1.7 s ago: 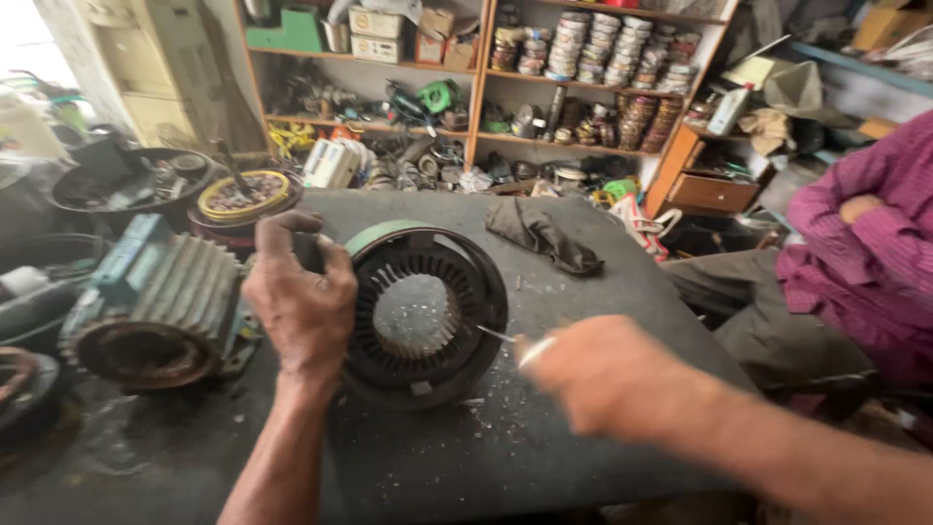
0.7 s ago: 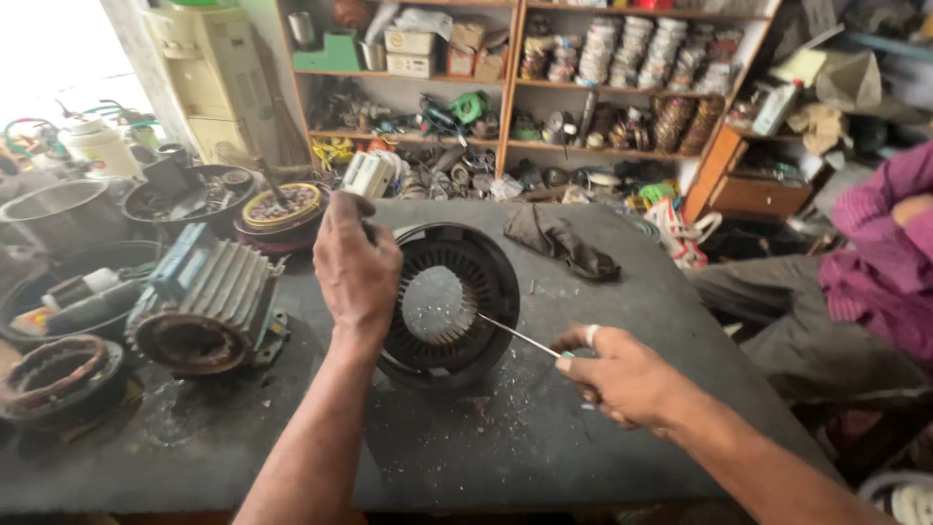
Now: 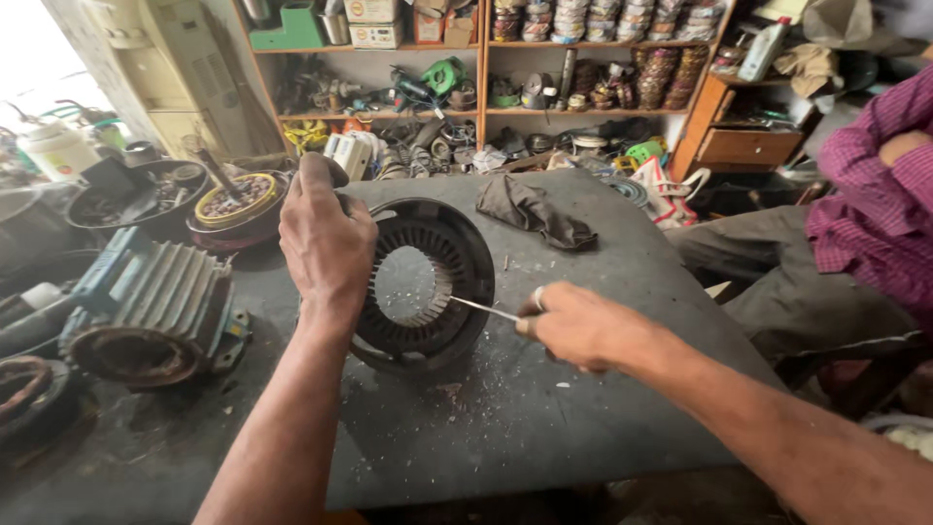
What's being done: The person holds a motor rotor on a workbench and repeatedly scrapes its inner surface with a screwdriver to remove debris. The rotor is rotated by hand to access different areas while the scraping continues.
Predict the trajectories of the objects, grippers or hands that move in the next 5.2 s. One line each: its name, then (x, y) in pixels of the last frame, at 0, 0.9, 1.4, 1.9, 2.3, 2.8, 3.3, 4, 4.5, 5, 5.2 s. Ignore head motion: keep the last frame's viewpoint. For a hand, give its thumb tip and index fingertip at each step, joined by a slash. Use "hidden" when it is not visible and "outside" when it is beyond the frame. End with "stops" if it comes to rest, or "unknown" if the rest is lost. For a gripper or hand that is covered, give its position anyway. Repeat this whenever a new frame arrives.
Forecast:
teal motor housing with slotted core: (413, 281) (432, 283) (427, 292) (434, 283) (410, 267) (406, 279) (425, 282) (423, 308) (482, 270) (496, 263) (495, 269)
green-handled screwdriver: (507, 316) (530, 336) (515, 336) (525, 338) (633, 342) (644, 355) (554, 369) (535, 300) (546, 244) (556, 194) (649, 215)
left hand: (346, 199)/(329, 183) (412, 181)/(408, 160) (412, 192)/(410, 161) (432, 181)/(433, 162) (361, 176)/(346, 156) (348, 190)/(345, 173) (398, 192)/(384, 170) (479, 216)/(449, 182) (501, 163)/(494, 157) (491, 152)/(495, 151) (494, 158)/(498, 152)
right hand: (530, 329)/(532, 324) (547, 363)/(547, 342) (528, 348)/(528, 348) (538, 361)/(545, 346) (640, 379)/(643, 351) (649, 389)/(656, 370) (591, 394)/(586, 370) (548, 311)/(554, 292) (520, 240)/(521, 226) (539, 207)/(535, 187) (646, 248)/(650, 230)

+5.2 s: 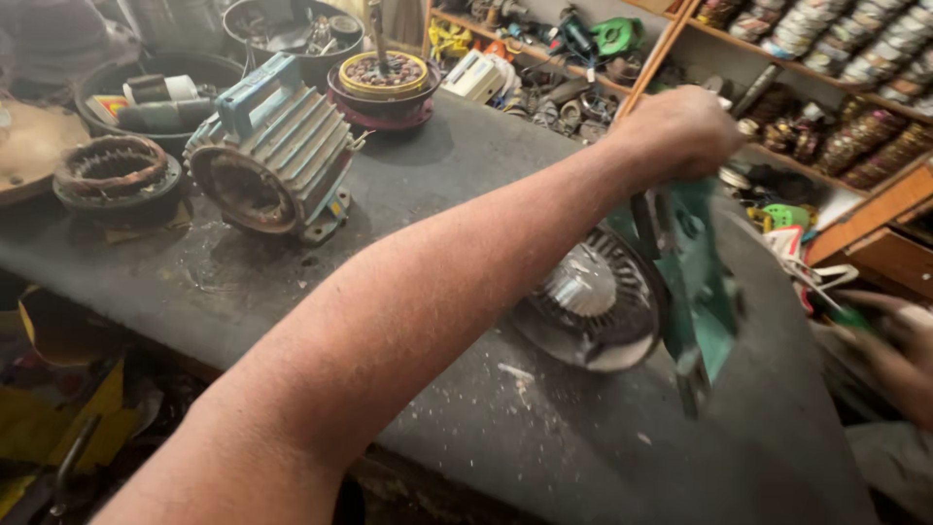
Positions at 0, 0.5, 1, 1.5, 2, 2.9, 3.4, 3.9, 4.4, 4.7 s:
teal motor housing with slotted core: (624, 277) (532, 231) (490, 236) (480, 231) (463, 217) (466, 210) (454, 204) (469, 207) (454, 197) (445, 204)
green-handled screwdriver: (831, 303) (666, 458) (574, 381) (556, 373) (531, 341) (515, 321) (536, 334) (512, 304) (583, 365) (547, 343)
left hand: (702, 154)/(705, 148) (549, 75)/(525, 67) (511, 247)/(508, 106) (496, 223)/(508, 108) (459, 173)/(475, 85) (466, 166)/(474, 89) (444, 161)/(449, 90) (482, 170)/(462, 120) (441, 151)/(442, 103) (421, 157)/(434, 91)
right hand: (805, 337)/(818, 319) (702, 517)/(717, 476) (582, 417)/(593, 386) (573, 424)/(567, 384) (549, 405)/(547, 358) (522, 390)/(533, 336) (546, 366)/(540, 331) (513, 368)/(521, 322) (580, 403)/(584, 366) (567, 396)/(567, 360)

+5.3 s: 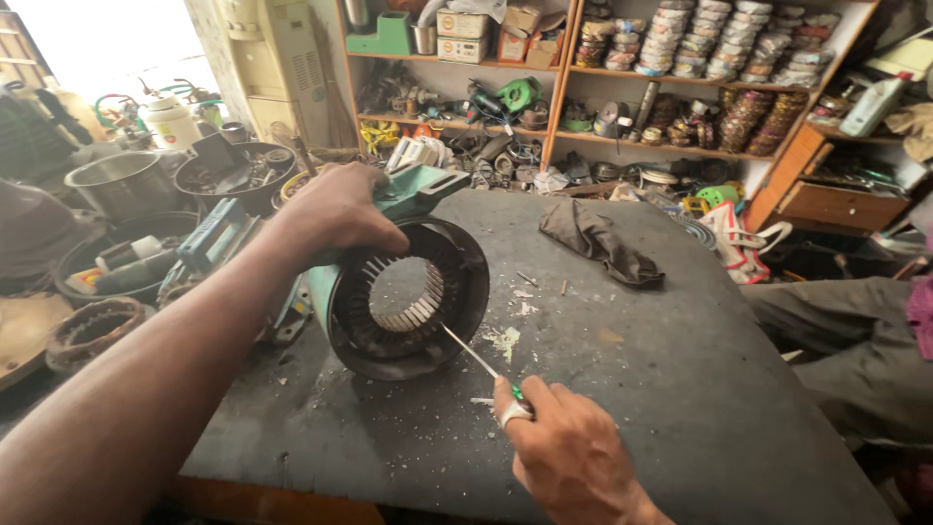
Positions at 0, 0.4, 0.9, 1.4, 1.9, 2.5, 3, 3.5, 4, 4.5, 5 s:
teal motor housing with slotted core: (399, 277) (403, 277) (419, 287) (419, 290) (430, 289) (428, 298) (420, 296) (408, 297) (432, 292) (446, 314) (458, 325)
green-handled screwdriver: (490, 370) (457, 329) (472, 335) (487, 341) (501, 346) (500, 384) (500, 371) (515, 356) (488, 424) (511, 382) (503, 458)
left hand: (396, 247)/(380, 205) (407, 248)/(390, 211) (454, 255)/(442, 215) (471, 222)/(454, 209) (482, 233)/(444, 202) (449, 291)/(433, 217) (437, 288)/(413, 199) (408, 300)/(388, 208) (421, 288)/(453, 199) (469, 292)/(433, 246) (420, 308)/(451, 228)
right hand: (518, 412)/(503, 380) (479, 340)/(469, 318) (445, 288)/(434, 265) (444, 240)/(452, 233) (512, 355)/(517, 341) (546, 434)/(523, 392) (533, 411)/(517, 380) (551, 385)/(521, 354) (498, 457)/(489, 425) (543, 424)/(531, 388) outside/(514, 485)

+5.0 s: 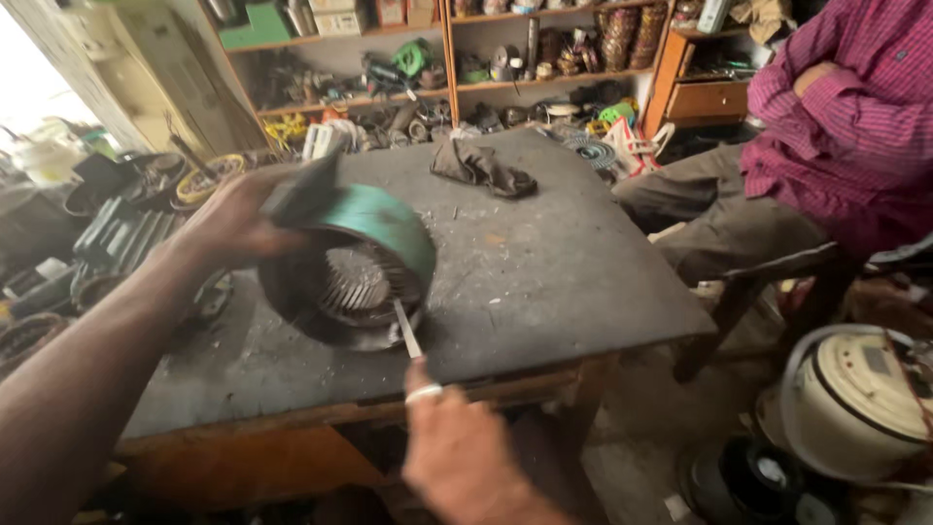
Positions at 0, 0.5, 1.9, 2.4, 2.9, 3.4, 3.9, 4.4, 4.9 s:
teal motor housing with slotted core: (350, 255) (405, 258) (372, 248) (384, 247) (380, 254) (374, 251) (386, 246) (390, 251) (402, 245)
green-handled screwdriver: (414, 350) (472, 336) (487, 353) (474, 337) (429, 303) (478, 332) (449, 303) (464, 332) (452, 320)
left hand: (309, 246)/(320, 173) (426, 236)/(394, 188) (368, 220)/(339, 172) (392, 228)/(361, 195) (380, 220)/(346, 191) (368, 213)/(348, 173) (398, 209)/(355, 184) (406, 225)/(365, 192) (422, 219)/(387, 188)
right hand: (428, 425)/(429, 369) (497, 380)/(485, 343) (502, 367)/(491, 359) (482, 344)/(481, 343) (449, 335)/(447, 320) (493, 350)/(489, 324) (469, 335)/(473, 337) (480, 340)/(476, 346) (468, 361)/(470, 345)

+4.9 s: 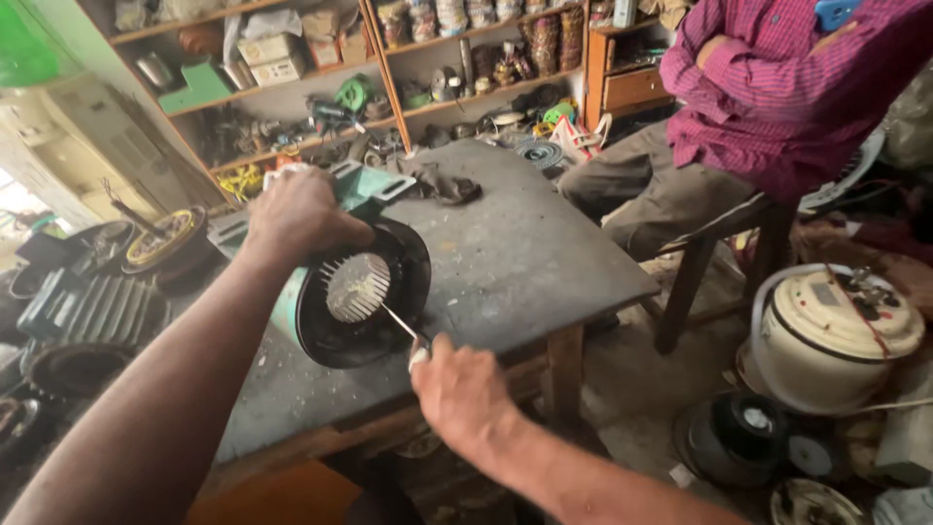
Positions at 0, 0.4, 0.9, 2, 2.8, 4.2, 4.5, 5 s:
teal motor housing with slotted core: (350, 270) (341, 273) (345, 262) (331, 265) (335, 266) (327, 262) stops
green-handled screwdriver: (413, 334) (397, 333) hidden (390, 313) (482, 359) (415, 320) stops
left hand: (364, 241)/(326, 218) (348, 249)/(323, 212) (394, 242)/(345, 202) (341, 202)/(307, 201) (342, 194)/(306, 201) (321, 195)/(302, 209) (311, 205)/(289, 212) (314, 204)/(292, 204)
right hand: (435, 371)/(434, 354) (409, 368)/(410, 359) (355, 336)/(366, 335) (414, 341)/(408, 330) (508, 376)/(500, 359) (446, 358)/(428, 316) (439, 334)/(426, 314) (458, 357)/(434, 321)

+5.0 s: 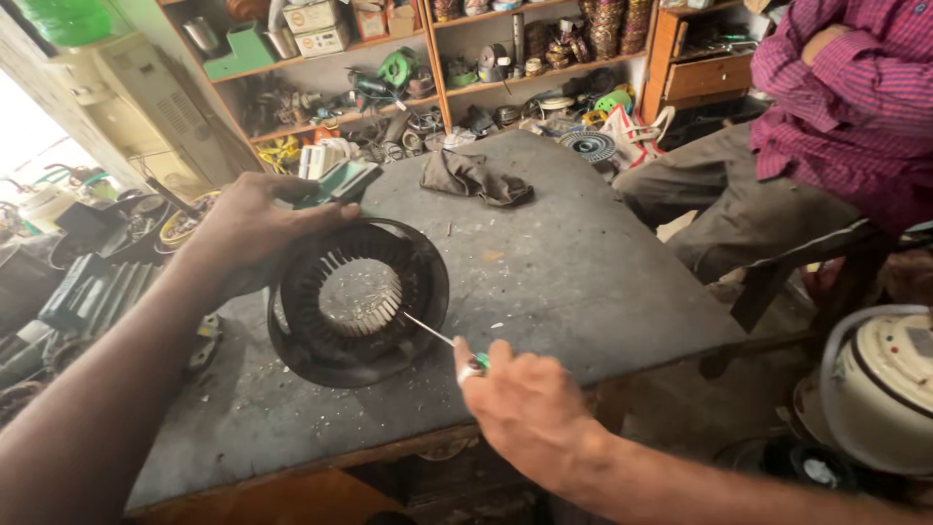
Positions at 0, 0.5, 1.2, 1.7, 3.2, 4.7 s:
teal motor housing with slotted core: (356, 284) (358, 283) (357, 281) (343, 279) (332, 289) (361, 289)
green-handled screwdriver: (450, 343) (480, 355) (472, 385) (533, 323) hidden hidden
left hand: (350, 217)/(325, 211) (364, 220)/(326, 188) (366, 217)/(341, 202) (331, 202)/(302, 219) (351, 216)/(330, 201) (390, 236)/(372, 187)
right hand: (494, 394)/(470, 350) (493, 361)/(478, 331) (498, 403)/(478, 386) (565, 382)/(555, 340) (381, 322)/(382, 308) (382, 302)/(409, 291)

